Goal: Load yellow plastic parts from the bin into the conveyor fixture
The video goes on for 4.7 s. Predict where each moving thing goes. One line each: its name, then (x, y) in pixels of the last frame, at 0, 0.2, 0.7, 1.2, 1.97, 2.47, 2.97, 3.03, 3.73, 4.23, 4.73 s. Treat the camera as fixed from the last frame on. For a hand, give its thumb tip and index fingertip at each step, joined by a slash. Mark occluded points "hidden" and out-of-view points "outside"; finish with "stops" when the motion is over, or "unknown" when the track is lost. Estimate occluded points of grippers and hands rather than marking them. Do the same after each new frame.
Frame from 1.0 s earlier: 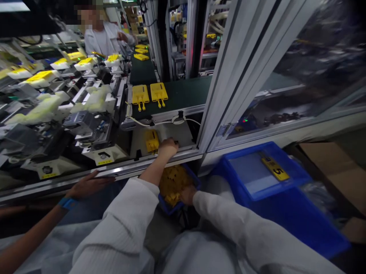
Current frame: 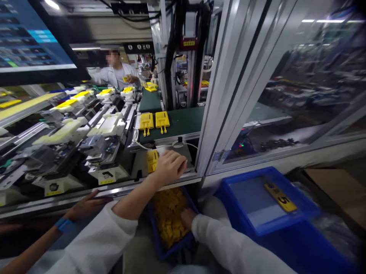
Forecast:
yellow plastic housing marked 5: (162, 119) (162, 119) (169, 127) (173, 183) (165, 200) (147, 169) (152, 162) (152, 162) (144, 163) stops
yellow plastic housing marked 5: (147, 121) (147, 121) (147, 121) (147, 121) (147, 121) (147, 121) (147, 121) (145, 122) (166, 178) (163, 234) (172, 238)
left hand: (184, 161)/(183, 159) (176, 131)/(169, 124) (168, 143)/(173, 131) (164, 179)/(162, 173) (160, 203)/(162, 198) (135, 168)/(137, 159) (154, 131)/(147, 127) (158, 133)/(150, 128) (157, 173)/(158, 169) (159, 220)/(159, 216) (171, 220)/(171, 215)

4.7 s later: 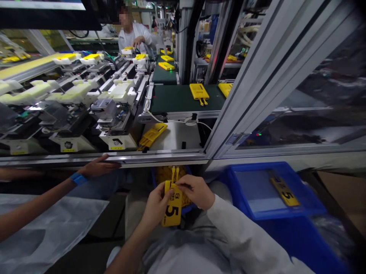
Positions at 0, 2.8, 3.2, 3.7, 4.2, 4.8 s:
yellow plastic housing marked 5: (173, 204) (164, 139) (164, 139) (164, 139) (164, 139) hidden
yellow plastic housing marked 5: (198, 91) (157, 195) (161, 203) (157, 207) (155, 182) (164, 137)
yellow plastic housing marked 5: (226, 90) (226, 90) (226, 90) (226, 90) (226, 90) (157, 92)
left hand: (174, 189)/(174, 185) (157, 175)/(160, 177) (170, 185)/(167, 179) (169, 189)/(168, 179) (159, 174)/(162, 177) (165, 100)/(157, 93)

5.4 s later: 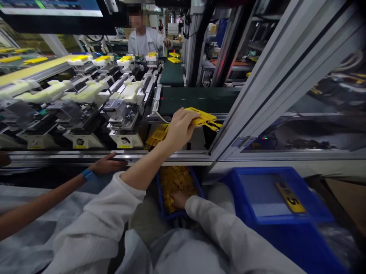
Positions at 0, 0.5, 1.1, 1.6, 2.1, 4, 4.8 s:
yellow plastic housing marked 5: (200, 118) (170, 180) (170, 190) (169, 187) (168, 163) hidden hidden
yellow plastic housing marked 5: hidden (238, 90) (238, 90) (238, 90) (238, 90) (176, 186) (175, 191)
left hand: (197, 123)/(200, 119) (170, 169)/(168, 164) (175, 178)/(175, 169) (173, 178)/(174, 169) (166, 160)/(167, 160) (178, 175)/(173, 171) (177, 179)/(176, 171)

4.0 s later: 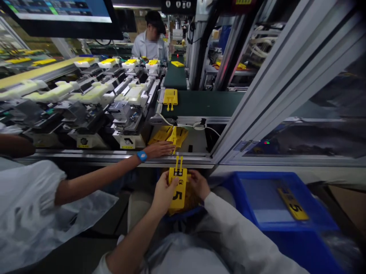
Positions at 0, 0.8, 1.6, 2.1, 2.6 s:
yellow plastic housing marked 5: (177, 188) (176, 193) (181, 144) (179, 137) hidden
yellow plastic housing marked 5: (170, 97) (170, 97) (170, 97) (176, 100) (203, 142)
left hand: (180, 177)/(175, 172) (179, 180)/(178, 172) (181, 123)/(177, 115) (189, 115)/(180, 105) (200, 142)/(196, 137)

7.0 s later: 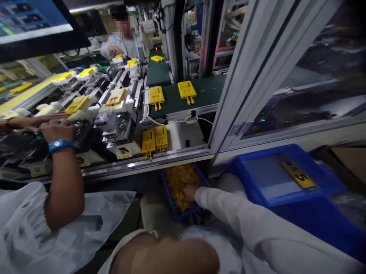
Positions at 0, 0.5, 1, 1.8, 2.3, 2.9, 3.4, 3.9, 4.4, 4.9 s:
yellow plastic housing marked 5: (186, 90) (171, 94) (188, 116) (187, 178) (185, 181) (189, 182) (187, 176) (184, 165) (179, 157) (177, 147)

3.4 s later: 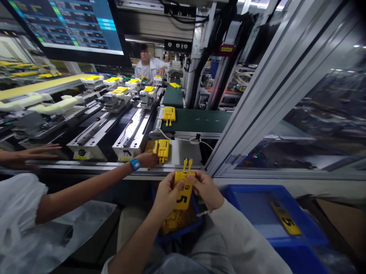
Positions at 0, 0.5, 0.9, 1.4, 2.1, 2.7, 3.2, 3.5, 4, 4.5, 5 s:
yellow plastic housing marked 5: (182, 190) (182, 179) (179, 171) (177, 161) (176, 151) stops
yellow plastic housing marked 5: (169, 113) (169, 113) (169, 113) (169, 113) (179, 120) (174, 109) (179, 196) (175, 212) (172, 216) (171, 200) (164, 176)
small yellow plastic clip: hidden hidden hidden hidden hidden hidden (193, 176) (177, 193) hidden hidden hidden
left hand: (184, 181)/(183, 172) (180, 177)/(180, 178) (174, 175)/(171, 168) (171, 147)/(171, 143) (184, 137)/(185, 123) (175, 109)/(172, 108) (175, 178)/(174, 175) (176, 197)/(175, 188) (170, 198)/(171, 191) (163, 192)/(167, 192) (148, 193)/(145, 180)
right hand: (188, 176)/(184, 175) (185, 179)/(180, 176) (182, 175)/(178, 170) unknown

